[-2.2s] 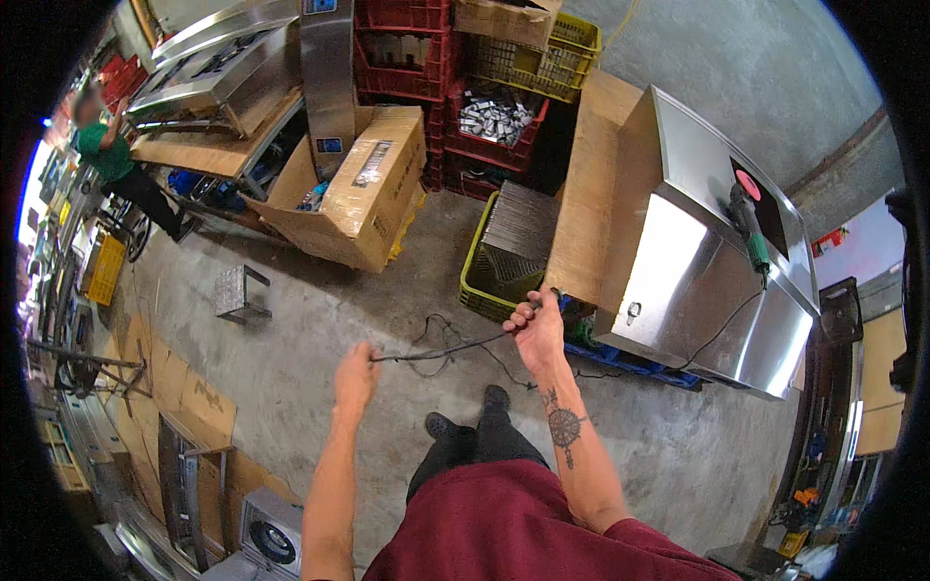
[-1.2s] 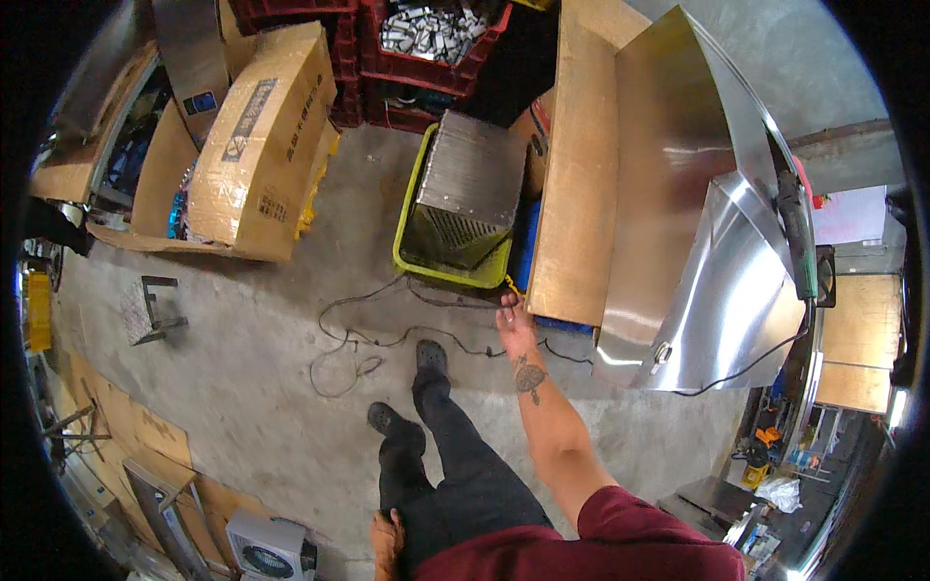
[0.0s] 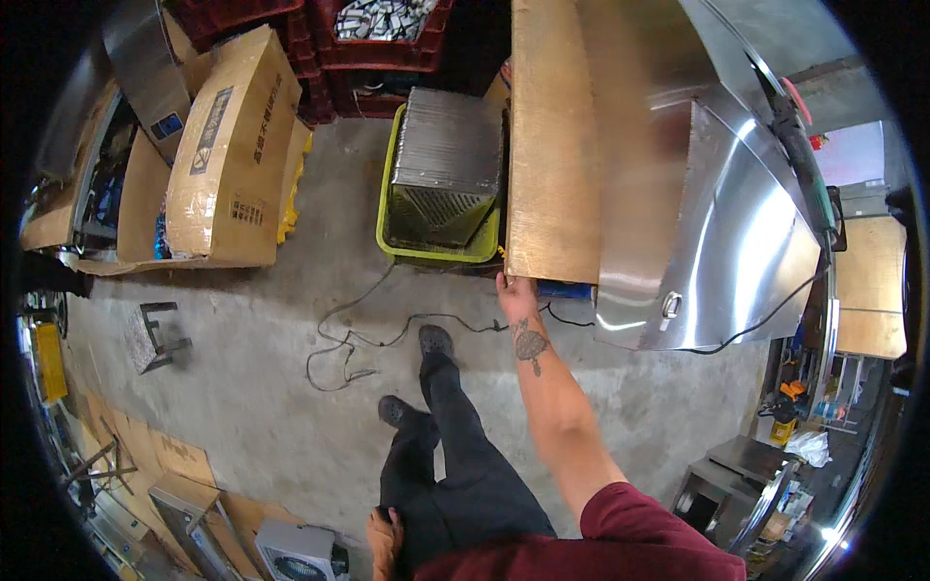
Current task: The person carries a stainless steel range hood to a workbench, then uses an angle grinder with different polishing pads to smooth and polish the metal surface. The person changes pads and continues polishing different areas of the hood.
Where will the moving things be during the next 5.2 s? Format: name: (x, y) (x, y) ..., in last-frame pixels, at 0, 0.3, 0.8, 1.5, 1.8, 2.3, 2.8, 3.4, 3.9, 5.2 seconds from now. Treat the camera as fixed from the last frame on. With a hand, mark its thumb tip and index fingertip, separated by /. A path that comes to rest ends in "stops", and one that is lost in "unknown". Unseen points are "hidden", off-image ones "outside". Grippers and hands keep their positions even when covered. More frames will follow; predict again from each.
green and black angle grinder: (806, 167) (806, 167) (806, 167) (816, 174) (838, 291) (775, 420) (686, 436) (626, 385) (626, 390) (636, 392)
pink polishing pad: (796, 100) (796, 100) (796, 100) (808, 108) (853, 206) (794, 382) (682, 424) (644, 401) (611, 382) (623, 376)
black power cord: (407, 322) (583, 377) stops
metal grinder lock nut: hidden hidden (752, 64) (750, 65) (801, 162) (736, 318) (662, 415) hidden hidden (602, 356)
left hand: (394, 509)/(384, 510) (383, 500)/(373, 497) (506, 434)/(501, 433) (815, 179)/(798, 178) (834, 316)/(819, 293) (762, 450)/(747, 435) (655, 452)/(664, 424) (600, 394)/(595, 371) (598, 402)/(606, 381) (605, 388)/(623, 371)
right hand: (525, 255)/(520, 253) (507, 364)/(503, 362) (578, 465)/(572, 467) (698, 398)/(689, 398) (803, 344)/(789, 328) (775, 438)/(761, 410) (694, 451)/(676, 421) (626, 374)/(607, 359) (618, 390)/(605, 377) (633, 388)/(628, 368)

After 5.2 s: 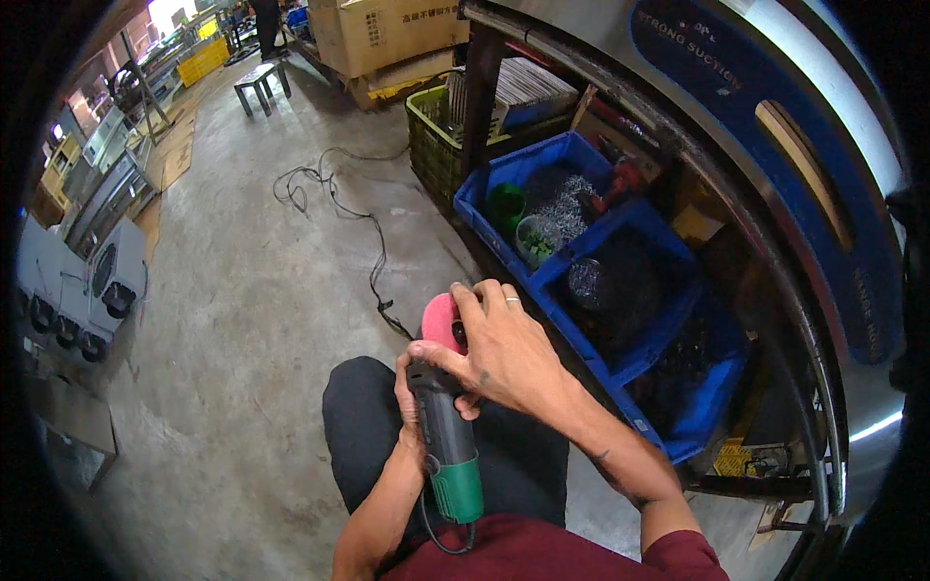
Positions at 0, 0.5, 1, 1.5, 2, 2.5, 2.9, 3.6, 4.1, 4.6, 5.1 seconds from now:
green and black angle grinder: (446, 436) (453, 434) (450, 437) (455, 438) (460, 441) (463, 442) (465, 443) (467, 446) (469, 444) (463, 437) (463, 438)
pink polishing pad: (442, 322) (438, 334) (448, 345) (454, 345) (460, 352) (466, 352) (467, 354) (471, 357) (475, 356) (547, 362) (609, 314)
metal grinder lock nut: (461, 334) (459, 340) (458, 346) (463, 341) (472, 349) (479, 350) (483, 355) (489, 360) (546, 329) hidden hidden
left hand: (403, 348)/(460, 356) (406, 351)/(462, 350) (408, 357)/(468, 358) (415, 359)/(474, 360) (421, 362)/(481, 365) (423, 364)/(484, 368) (425, 365)/(485, 370) (430, 364)/(485, 373) (427, 368)/(491, 374) (434, 364)/(494, 369) (437, 363)/(492, 365)
right hand: (433, 351)/(460, 293) (447, 357)/(459, 319) (471, 356)/(465, 341) (480, 356)/(473, 340) (491, 372)/(482, 355) (494, 366)/(492, 352) (490, 371)/(492, 353) (492, 371)/(487, 353) (549, 311)/(533, 310) (576, 352)/(562, 345) (616, 304)/(622, 313)

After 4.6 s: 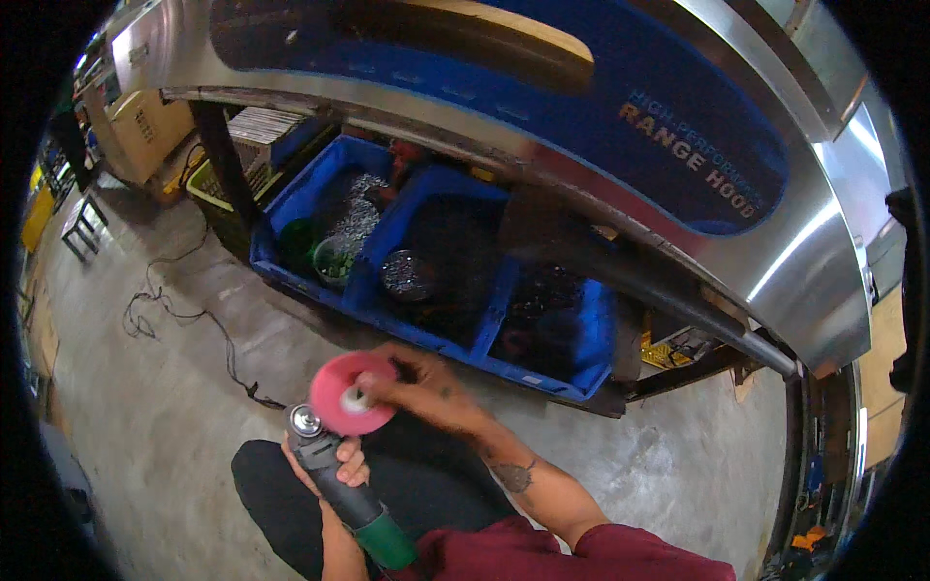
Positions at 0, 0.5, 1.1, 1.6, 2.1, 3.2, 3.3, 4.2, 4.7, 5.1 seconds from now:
pink polishing pad: (353, 394) (442, 292) (436, 303) (431, 314) stops
right hand: (369, 373)/(364, 367) (444, 280)/(456, 283) (429, 301)/(436, 291) (541, 330)/(548, 317) (522, 340)/(527, 330) (510, 338)/(514, 313) (506, 341)/(510, 312) (505, 346)/(508, 311) (524, 331)/(529, 311) (570, 311)/(577, 300)

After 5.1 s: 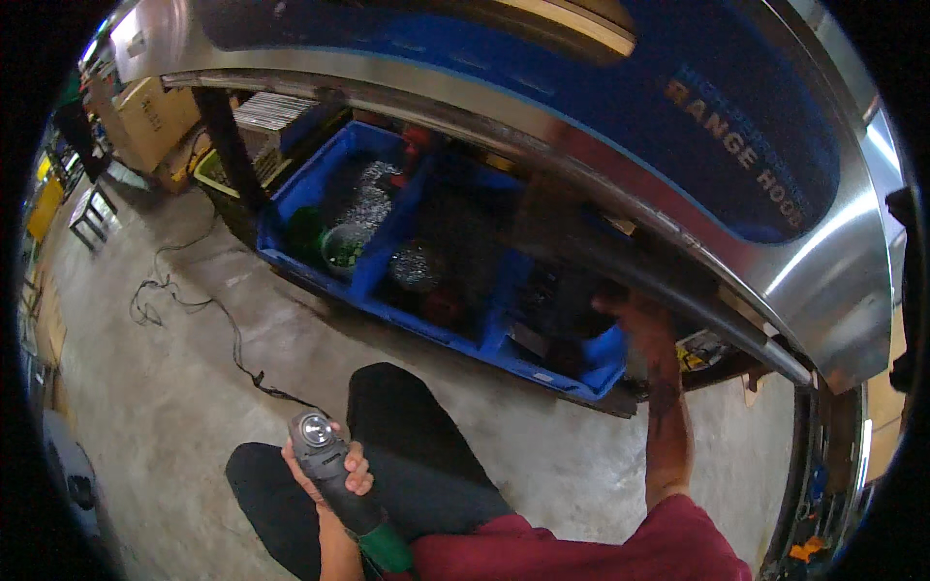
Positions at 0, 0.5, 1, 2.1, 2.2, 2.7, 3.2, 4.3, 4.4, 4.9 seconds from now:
green and black angle grinder: (346, 494) (371, 510) (370, 512) (365, 507) (363, 509) (367, 507) (365, 503) (367, 510) (368, 510) hidden
blue and gray sanding disc: (581, 308) (340, 429) (326, 438) (325, 424) (322, 432) (320, 429) (325, 419) (333, 426) (334, 426) hidden
left hand: (286, 440)/(332, 423) (297, 451)/(361, 440) (295, 469)/(360, 446) (300, 459)/(351, 430) (299, 460)/(349, 432) (299, 459)/(350, 430) (299, 452)/(346, 425) (301, 461)/(351, 439) (302, 458)/(355, 437) unknown
right hand: (594, 312)/(601, 300) (341, 438)/(352, 397) (326, 450)/(325, 403) (335, 441)/(326, 417) (331, 449)/(320, 423) (328, 440)/(328, 403) (358, 441)/(309, 414) (359, 453)/(317, 421) (357, 447)/(315, 419) (345, 446)/(336, 435)

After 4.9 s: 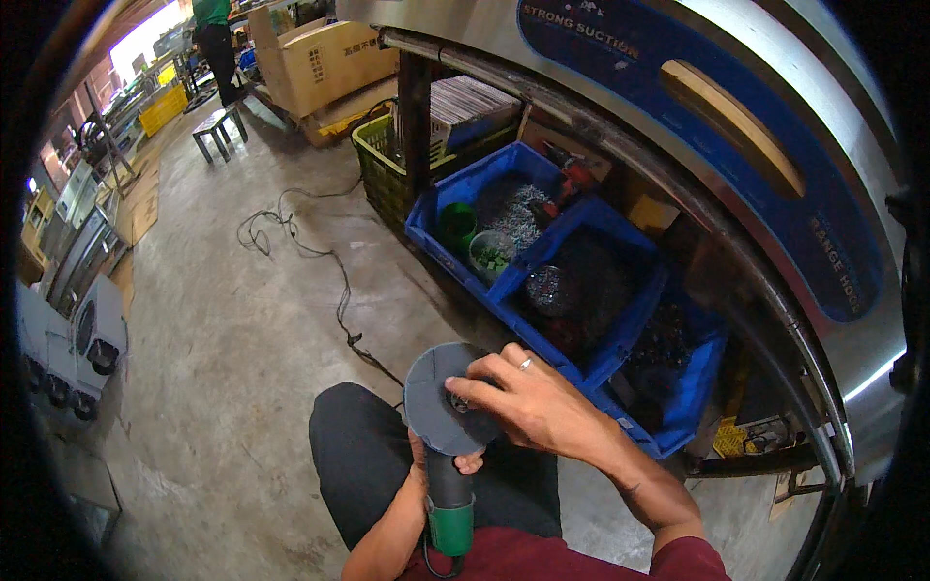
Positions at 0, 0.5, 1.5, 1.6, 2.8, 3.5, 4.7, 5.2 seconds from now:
green and black angle grinder: hidden hidden (450, 486) (450, 486) (456, 483) (444, 499) (446, 492) (171, 303)
blue and gray sanding disc: hidden hidden (470, 410) (470, 409) (498, 424) (474, 455) (489, 441) (196, 126)
metal grinder lock nut: (459, 399) (467, 403) (480, 408) (479, 409) hidden hidden hidden hidden
right hand: (476, 409)/(476, 395) (474, 390)/(477, 374) (483, 417)/(497, 384) (484, 415)/(501, 380) (491, 419)/(500, 423) (496, 403)/(492, 420) (479, 333)/(484, 392) (238, 556)/(288, 287)

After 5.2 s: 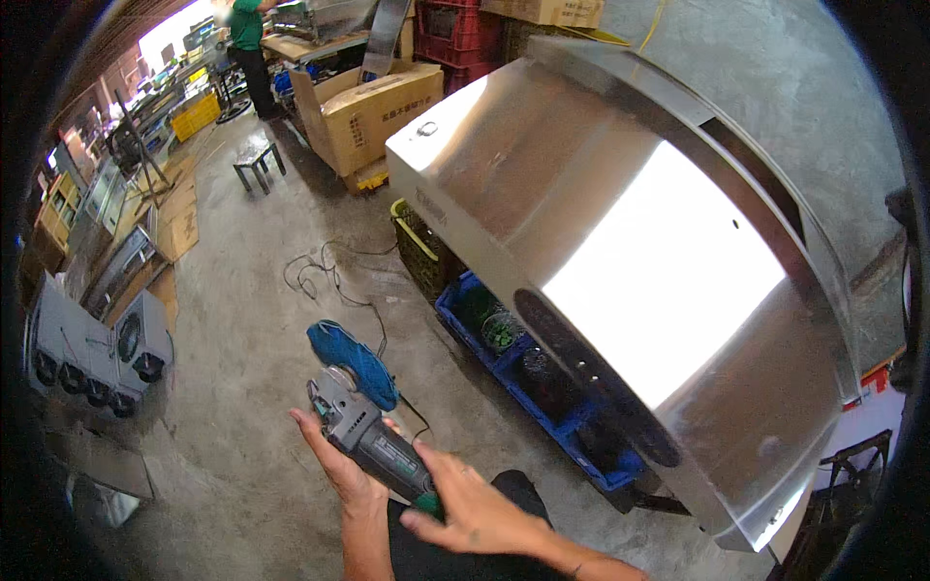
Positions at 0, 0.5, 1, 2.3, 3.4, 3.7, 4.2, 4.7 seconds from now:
green and black angle grinder: (381, 450) (829, 493) (865, 329) (777, 158) (813, 108) (804, 82) (739, 76) (698, 52)
blue and gray sanding disc: (353, 363) (748, 23) (842, 139) (753, 86) (790, 54) (767, 33) (699, 54) (664, 42)
black power cord: (378, 317) (378, 317) (378, 317) (378, 317) (636, 309) (580, 373) (678, 289) (659, 209)
right hand: (411, 515)/(423, 444) outside/(758, 363) unknown

